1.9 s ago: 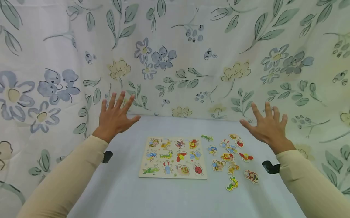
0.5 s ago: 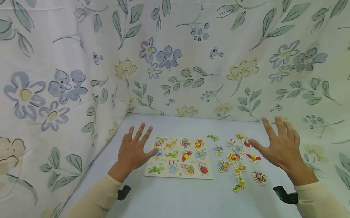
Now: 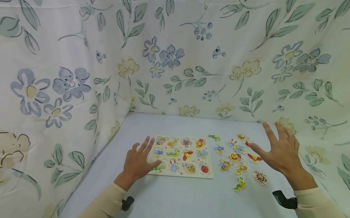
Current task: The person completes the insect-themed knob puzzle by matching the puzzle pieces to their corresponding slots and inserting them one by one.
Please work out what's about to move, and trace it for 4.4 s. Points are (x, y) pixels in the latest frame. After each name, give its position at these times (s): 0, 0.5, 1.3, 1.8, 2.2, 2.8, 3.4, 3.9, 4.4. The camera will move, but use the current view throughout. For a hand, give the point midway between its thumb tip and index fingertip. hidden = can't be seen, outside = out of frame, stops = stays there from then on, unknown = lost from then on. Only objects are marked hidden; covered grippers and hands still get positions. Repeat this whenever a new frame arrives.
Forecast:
blue-winged bee puzzle piece: (225, 165) (225, 165) (225, 165) (225, 165) (225, 165) (225, 165) (223, 165) (223, 154) (215, 142)
left hand: (156, 151) (156, 158) (154, 163) (153, 166) stops
right hand: (259, 135) (258, 140) (254, 144) (248, 144) (237, 149) (225, 163) (224, 165) (224, 155) (216, 141)

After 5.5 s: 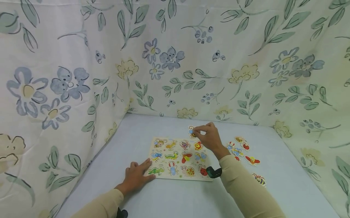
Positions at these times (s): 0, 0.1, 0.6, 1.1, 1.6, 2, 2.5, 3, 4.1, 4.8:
blue-winged bee puzzle piece: (194, 132) (191, 132) (182, 132) (174, 134) (167, 136) (162, 139) (158, 141) stops
right hand: (194, 132) (191, 132) (182, 132) (173, 135) (166, 137) (161, 140) (157, 142) (156, 143) (159, 137) (166, 131)

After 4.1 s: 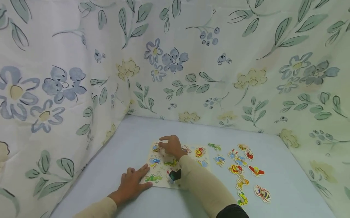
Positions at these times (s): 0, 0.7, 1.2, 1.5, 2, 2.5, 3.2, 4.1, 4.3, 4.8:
right hand: (158, 142) (166, 136) (178, 135) (189, 137) (204, 144) (220, 152) (241, 166) (243, 178) stops

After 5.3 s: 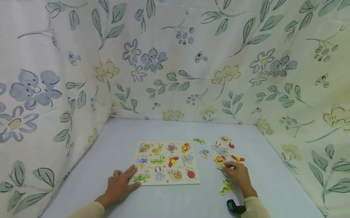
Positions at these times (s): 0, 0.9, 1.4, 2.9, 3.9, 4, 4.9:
orange ant puzzle piece: (222, 168) (222, 172) (223, 174) (196, 140) (168, 138) (166, 138) (154, 149)
right hand: (224, 168) (222, 170) (223, 171) (194, 137) (166, 136) (163, 136) (153, 146)

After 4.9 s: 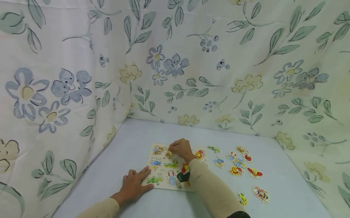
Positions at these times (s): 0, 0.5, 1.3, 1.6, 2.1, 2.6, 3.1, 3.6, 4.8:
right hand: (169, 149) (167, 152) (166, 153) (166, 153) (172, 145) (182, 142) (193, 140) (212, 141) (253, 167)

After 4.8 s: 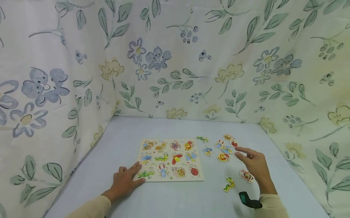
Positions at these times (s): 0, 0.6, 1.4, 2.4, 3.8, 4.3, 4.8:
striped spider puzzle piece: (247, 176) (247, 176) (247, 175) (245, 176) (238, 153) (222, 142) (210, 136)
right hand: (237, 153) (244, 162) (247, 170) (245, 172) (239, 147) (223, 137) (210, 132)

